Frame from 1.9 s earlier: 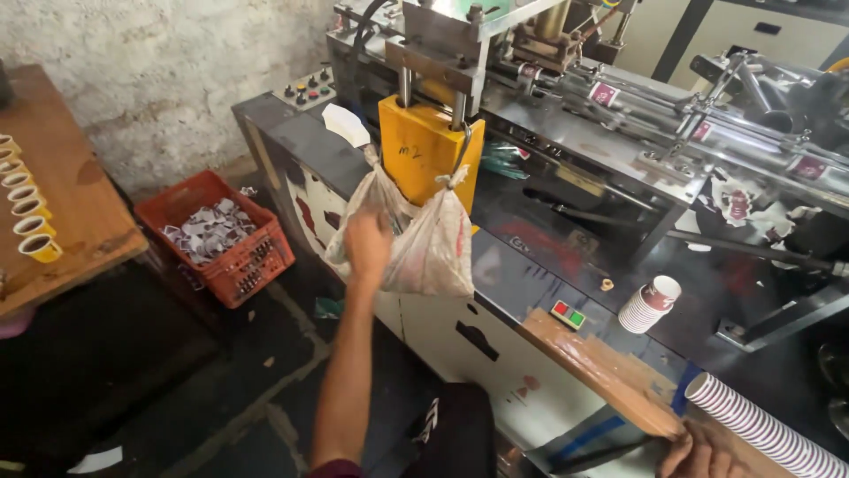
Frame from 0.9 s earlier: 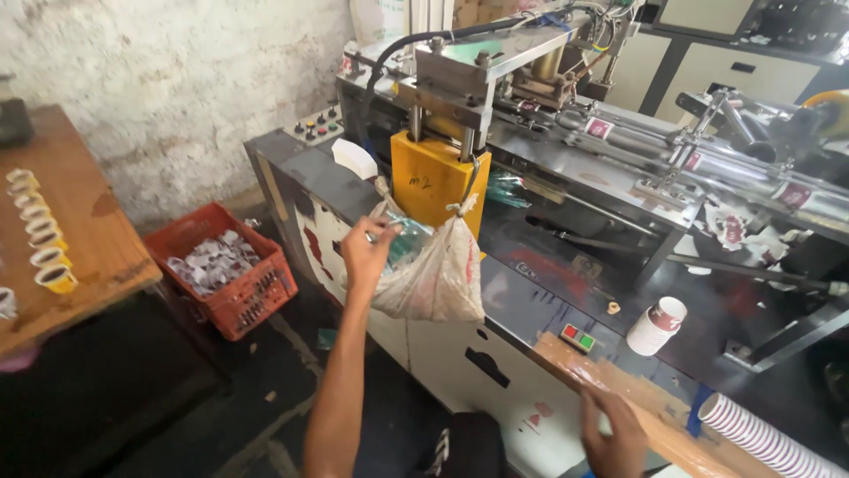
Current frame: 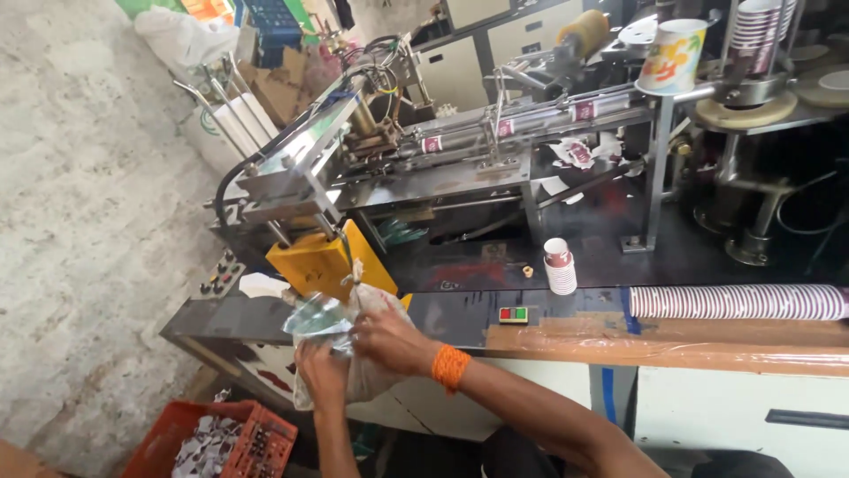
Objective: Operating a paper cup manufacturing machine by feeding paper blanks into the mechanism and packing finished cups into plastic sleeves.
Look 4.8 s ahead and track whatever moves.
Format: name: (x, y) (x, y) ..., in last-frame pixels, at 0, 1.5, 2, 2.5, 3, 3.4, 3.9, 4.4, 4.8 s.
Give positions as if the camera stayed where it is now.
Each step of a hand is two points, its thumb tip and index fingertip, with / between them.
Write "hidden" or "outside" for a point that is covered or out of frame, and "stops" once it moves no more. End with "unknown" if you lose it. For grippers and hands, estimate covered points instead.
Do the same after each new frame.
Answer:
clear plastic sleeve with green print: (325, 323) (575, 391) (594, 421) (627, 435) (624, 392) (609, 370) (596, 284) (627, 284) (638, 249)
long stack of maroon paper cups: (736, 303) (736, 303) (736, 303) (736, 303) (723, 303) (719, 275) (624, 268) (633, 272) (632, 268)
bunch of green-printed plastic sleeves: (313, 319) (329, 370) stops
left hand: (341, 343)/(332, 335) (569, 376)/(566, 342) (582, 373)/(581, 381) (612, 386)/(620, 402) (622, 310)/(620, 306) (594, 296)/(600, 297) (598, 216)/(596, 207) (597, 231)/(598, 234) (603, 307)/(590, 304)
right hand: (365, 351)/(357, 347) (599, 441)/(592, 408) (609, 394)/(608, 391) (666, 400)/(646, 411) (769, 322)/(768, 285) (758, 288)/(754, 237) (614, 248)/(624, 207) (664, 238)/(648, 235) (642, 306)/(644, 300)

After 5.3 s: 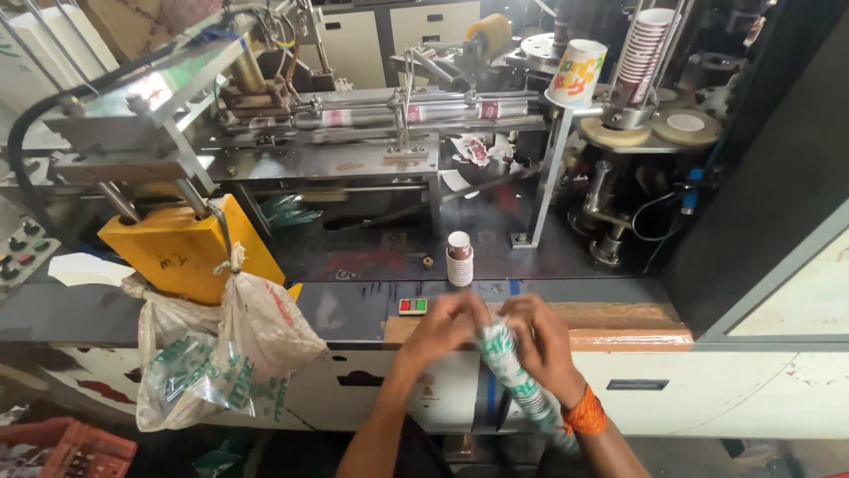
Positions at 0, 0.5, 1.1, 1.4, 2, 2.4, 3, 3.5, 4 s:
clear plastic sleeve with green print: (517, 376) (485, 397) (518, 410) (516, 413) (502, 403) (488, 388) (547, 419) (648, 437) hidden
long stack of maroon paper cups: (520, 381) (476, 413) (509, 426) (516, 426) (509, 416) (481, 398) (545, 426) (634, 440) hidden
short stack of maroon paper cups: (459, 259) (459, 259) (459, 259) (459, 259) (459, 259) (459, 259) (459, 259) (459, 259) (496, 267)
left hand: (489, 325)/(491, 317) (510, 370)/(511, 364) (528, 398)/(536, 409) (519, 392)/(519, 368) (487, 352)/(495, 351) (497, 366)/(498, 355) (537, 375)/(538, 364) (517, 308)/(510, 289) (502, 280)/(489, 248)
right hand: (515, 316)/(513, 316) (512, 386)/(513, 342) (541, 367)/(542, 359) (522, 343)/(521, 336) (498, 373)/(493, 357) (508, 371)/(515, 354) (543, 374)/(548, 368) (677, 418)/(679, 411) outside

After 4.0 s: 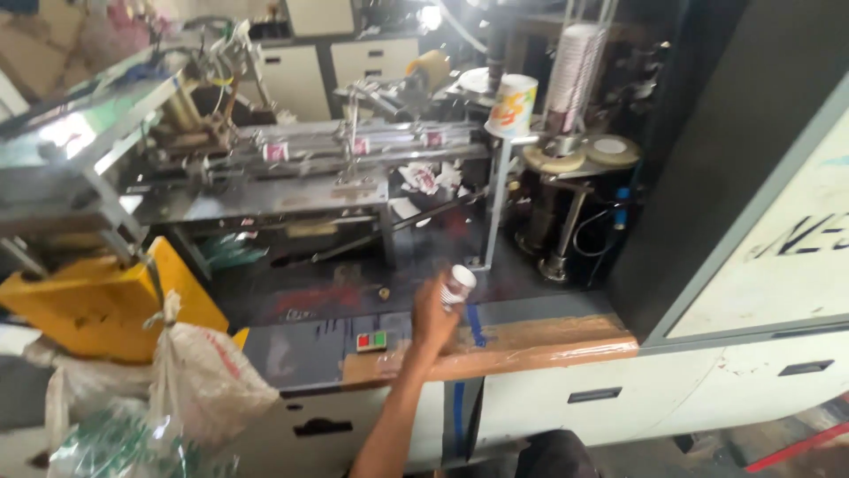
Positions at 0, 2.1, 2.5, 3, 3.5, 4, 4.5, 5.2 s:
short stack of maroon paper cups: (455, 288) (586, 305) stops
right hand: (781, 459)/(805, 430) (551, 390)/(580, 364) (555, 393)/(581, 367) (556, 394)/(582, 365) (550, 393)/(575, 365) (550, 390)/(574, 363) (547, 387)/(570, 358) (551, 390)/(577, 362)

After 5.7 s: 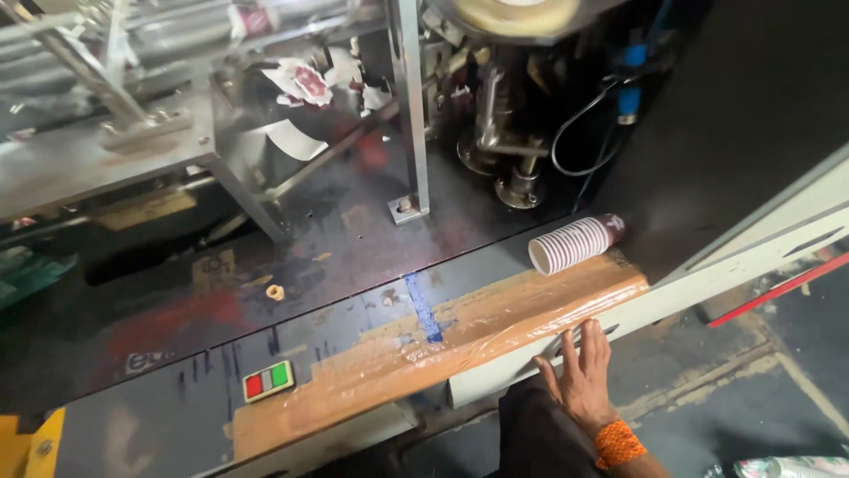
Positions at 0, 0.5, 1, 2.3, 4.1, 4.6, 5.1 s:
left hand: (243, 455)/(249, 453) (206, 356)/(203, 373) (204, 349)/(224, 357) (214, 388)/(255, 368) unknown
right hand: (539, 359)/(569, 329) (541, 375)/(566, 340) (542, 375)/(568, 346) (536, 358)/(560, 328) outside unknown

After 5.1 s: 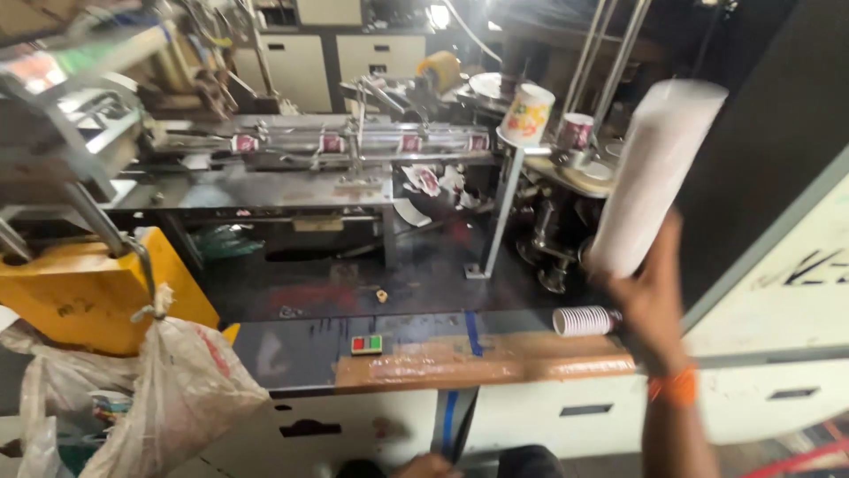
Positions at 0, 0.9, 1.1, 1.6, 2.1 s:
tall stack of maroon paper cups: (653, 179) (520, 334) stops
left hand: (464, 472)/(455, 433) (477, 339)/(474, 330) (479, 338)/(472, 332) (485, 335)/(481, 333) (484, 338)/(482, 329)
right hand: (593, 269)/(646, 202) (558, 357)/(543, 319) (573, 344)/(569, 306) (568, 352)/(565, 314) (520, 353)/(517, 319)

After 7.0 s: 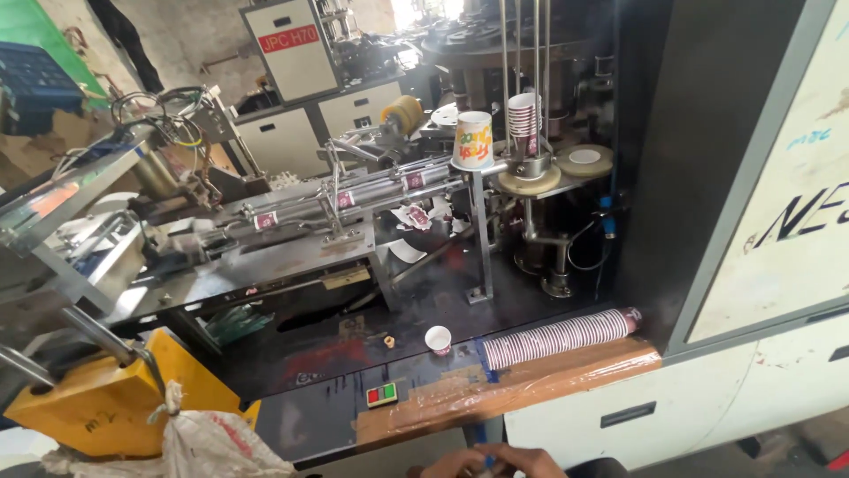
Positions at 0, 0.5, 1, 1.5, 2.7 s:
clear plastic sleeve with green print: (491, 467) outside outside outside (504, 467)
left hand: (473, 471)/(477, 459) (485, 460)/(484, 460) (469, 463)/(475, 474) (481, 476)/(477, 474) (486, 380)/(493, 381)
right hand: (496, 474)/(480, 444) (507, 463)/(501, 453) (515, 467)/outside (501, 471)/(504, 466) (597, 342)/(571, 308)

